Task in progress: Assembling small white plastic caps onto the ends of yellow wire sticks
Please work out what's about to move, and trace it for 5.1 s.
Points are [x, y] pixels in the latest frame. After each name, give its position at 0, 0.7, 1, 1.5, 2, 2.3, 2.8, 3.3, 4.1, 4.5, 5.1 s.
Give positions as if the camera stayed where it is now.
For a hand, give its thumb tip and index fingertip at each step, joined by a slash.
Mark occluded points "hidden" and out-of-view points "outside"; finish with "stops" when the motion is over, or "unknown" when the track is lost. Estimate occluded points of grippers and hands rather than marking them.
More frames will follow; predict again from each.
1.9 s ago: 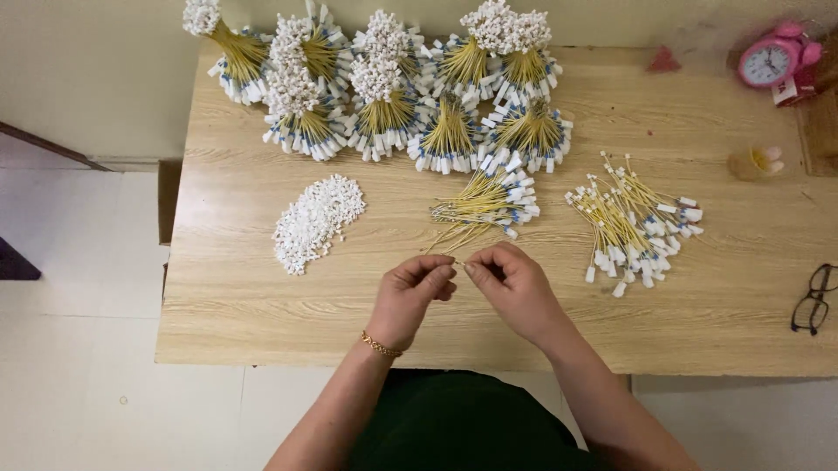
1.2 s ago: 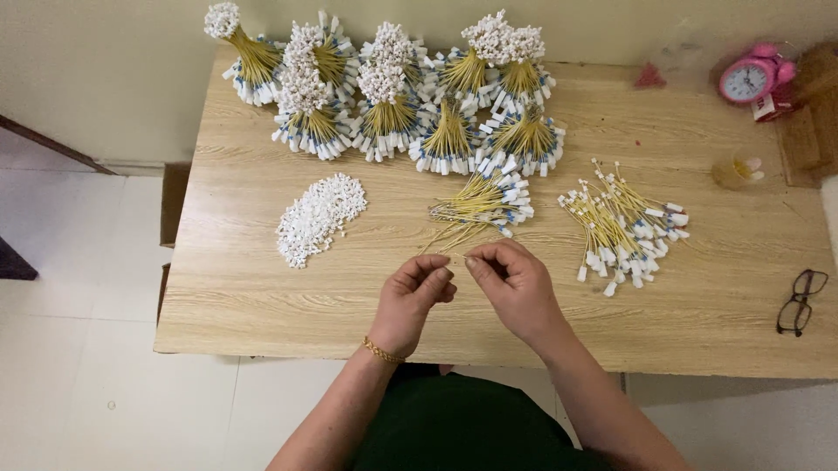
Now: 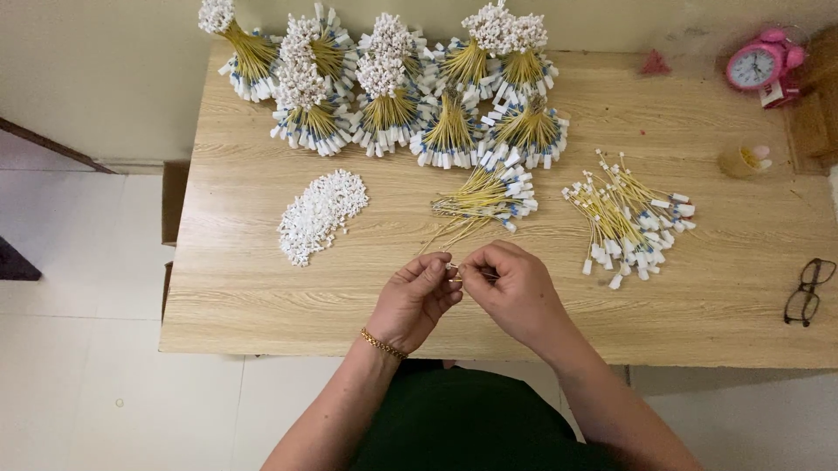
yellow wire with white connector: [482, 272] [480, 267] [481, 269] [484, 268] [485, 267] [484, 266] [486, 266] [474, 271] [455, 277] [458, 289] [458, 289]
yellow wire with white connector: hidden hidden hidden hidden hidden hidden hidden hidden hidden [474, 230] [477, 260]
left hand: [438, 264]/[449, 259] [445, 262]/[451, 261] [439, 255]/[448, 253] [440, 259]/[450, 255] [442, 261]/[452, 257] [440, 260]/[450, 257] [445, 261]/[454, 258] [441, 268]/[446, 266] [433, 278]/[434, 278] [414, 286]/[409, 276] [477, 256]/[478, 258]
right hand: [465, 268]/[469, 274] [463, 263]/[465, 269] [465, 269]/[463, 265] [466, 267]/[473, 271] [471, 264]/[480, 272] [470, 263]/[479, 272] [475, 262]/[484, 270] [464, 264]/[471, 272] [441, 273]/[448, 274] [501, 236]/[510, 225] [496, 257]/[497, 249]

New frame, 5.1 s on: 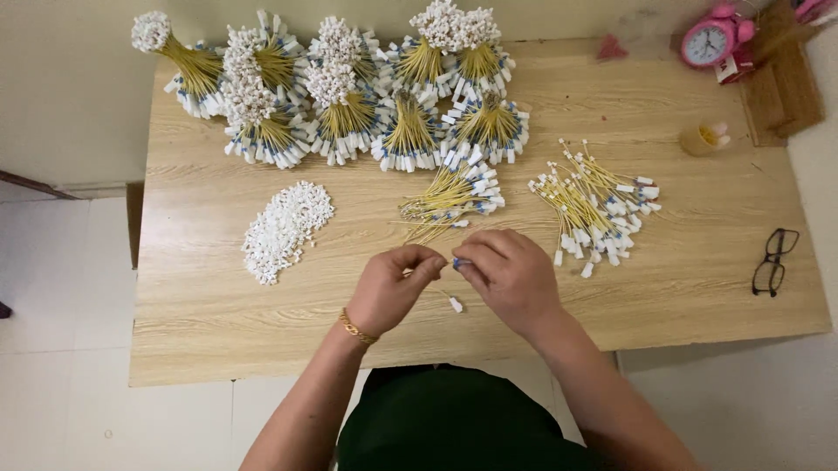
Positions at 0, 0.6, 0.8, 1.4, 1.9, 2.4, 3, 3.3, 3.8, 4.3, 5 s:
yellow wire with white connector: [443, 264] [439, 275] [441, 280] [446, 261] [447, 259] [449, 272] [466, 269] [473, 277] [472, 280] [466, 278] [447, 270]
left hand: [442, 260]/[444, 262] [430, 277]/[431, 281] [423, 282]/[423, 284] [328, 252]/[320, 249] [325, 246]/[323, 246] [431, 278]/[429, 271] [429, 278]/[430, 267] [424, 279]/[426, 267] [423, 279]/[427, 269] [429, 280]/[433, 273] [415, 273]/[420, 264]
right hand: [461, 261]/[460, 253] [438, 280]/[437, 278] [441, 278]/[439, 277] [445, 267]/[444, 266] [442, 265]/[438, 260] [440, 277]/[441, 276] [458, 275]/[457, 275] [451, 281]/[454, 286] [445, 282]/[451, 290] [446, 282]/[455, 292] [452, 283]/[440, 289]

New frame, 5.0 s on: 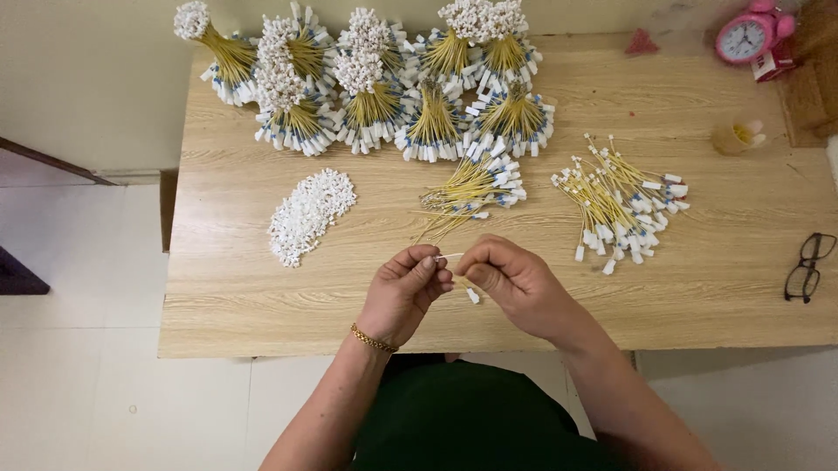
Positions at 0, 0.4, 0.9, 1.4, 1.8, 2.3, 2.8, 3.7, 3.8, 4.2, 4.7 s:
yellow wire with white connector: [463, 256] [462, 266] [461, 265] [458, 273] [435, 276] stops
yellow wire with white connector: [449, 226] [449, 226] [449, 226] [449, 226] [448, 228] [439, 239] [469, 258] [471, 256] [475, 259] [471, 255] [469, 263]
small white plastic cap: [437, 259] [437, 265] [437, 266] hidden hidden hidden hidden hidden [393, 278] stops
left hand: [431, 260]/[437, 252] [426, 267]/[432, 258] [426, 269]/[432, 259] [429, 271]/[433, 263] [399, 281]/[401, 275] [440, 251]/[435, 224] [415, 271]/[420, 272] [419, 264]/[410, 245] [362, 244]/[366, 232] [336, 228]/[336, 223] [344, 245]/[343, 230]
right hand: [468, 267]/[456, 273] [447, 270]/[449, 270] [444, 267]/[449, 272] [437, 266]/[441, 275] [485, 234]/[490, 221] [463, 242]/[462, 231] [513, 266]/[509, 254] [460, 251]/[458, 254] [461, 251]/[458, 255] [461, 257]/[458, 257] [456, 267]/[455, 266]

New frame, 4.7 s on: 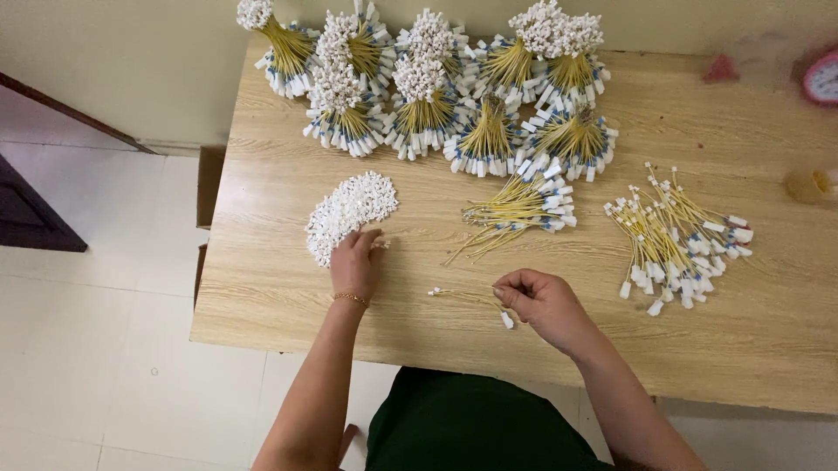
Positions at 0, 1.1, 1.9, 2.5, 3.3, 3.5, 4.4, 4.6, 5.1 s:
yellow wire with white connector: [512, 289] [530, 301] [534, 302] [534, 302] [531, 304] [533, 304] [522, 304] [512, 303] [501, 292]
small white plastic cap: hidden [491, 287] [497, 294] [495, 294] [494, 294] [497, 297] [490, 299] [480, 295] [463, 287]
left hand: [379, 248]/[380, 233] [484, 288]/[479, 273] [485, 294]/[487, 280] [492, 297]/[493, 287] [479, 290]/[484, 281] [482, 294]/[486, 284] [477, 296]/[481, 285] [474, 293]/[477, 284] [394, 262]/[385, 240]
right hand: [499, 292]/[497, 290] [509, 301]/[507, 295] [513, 300]/[516, 306] [511, 296]/[515, 305] [508, 306]/[511, 304] [507, 303]/[515, 307] [499, 297]/[510, 301] [486, 297]/[497, 303] [472, 296]/[474, 293]

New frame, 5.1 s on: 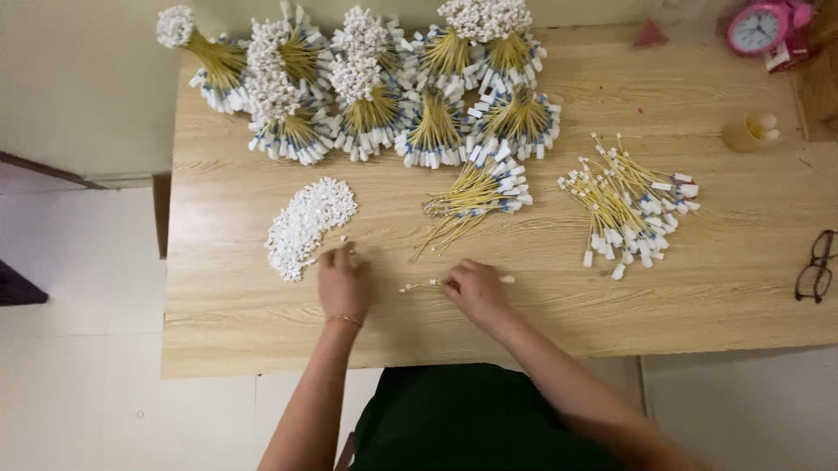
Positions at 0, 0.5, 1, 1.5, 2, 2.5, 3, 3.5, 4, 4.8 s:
yellow wire with white connector: [471, 280] [476, 296] [476, 296] [476, 296] [477, 288] [460, 287] [438, 286] stops
yellow wire with white connector: hidden [474, 220] [466, 231] [429, 266] [382, 290] [412, 283] [424, 265] [425, 298] [446, 266] [439, 260]
small white plastic cap: [433, 281] [465, 259] [465, 259] [465, 259] [459, 257] hidden hidden hidden hidden hidden
left hand: [364, 266]/[352, 246] [374, 262]/[371, 242] [452, 256]/[449, 234] [435, 272]/[436, 266] [380, 291]/[387, 288] [408, 287]/[412, 287] [380, 288]/[384, 289] [414, 298]/[417, 302] [358, 254]/[355, 247] [414, 274]/[418, 259]
right hand: [446, 288]/[447, 285] [502, 222]/[504, 205] [488, 243]/[488, 227] [494, 265]/[494, 251] [482, 298]/[487, 294] [435, 276]/[435, 241] [441, 271]/[461, 235] [419, 302]/[418, 298] [429, 269]/[429, 269] [425, 264]/[424, 266]

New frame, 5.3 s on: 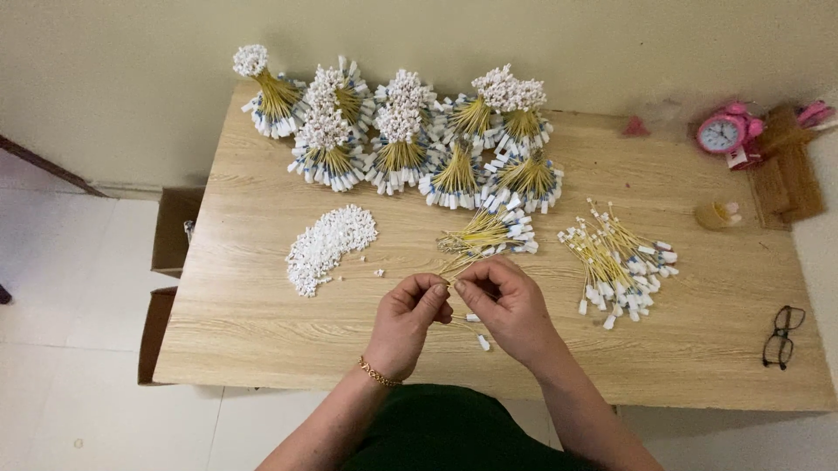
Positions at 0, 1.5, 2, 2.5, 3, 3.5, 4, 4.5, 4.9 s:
yellow wire with white connector: [474, 283] [462, 273] [464, 273] [467, 274] [459, 263] [457, 265] [460, 268] stops
left hand: [441, 288]/[446, 286] [428, 267]/[433, 260] [429, 270]/[436, 264] [437, 273]/[442, 268] [427, 262]/[433, 257] [430, 267]/[435, 261] stops
right hand: [458, 283]/[460, 281] [443, 269]/[450, 275] [452, 272]/[457, 277] [451, 272]/[456, 277] [470, 264]/[453, 264] [446, 259]/[454, 257] [448, 264]/[452, 268] [448, 264]/[451, 272] [443, 268]/[449, 277]

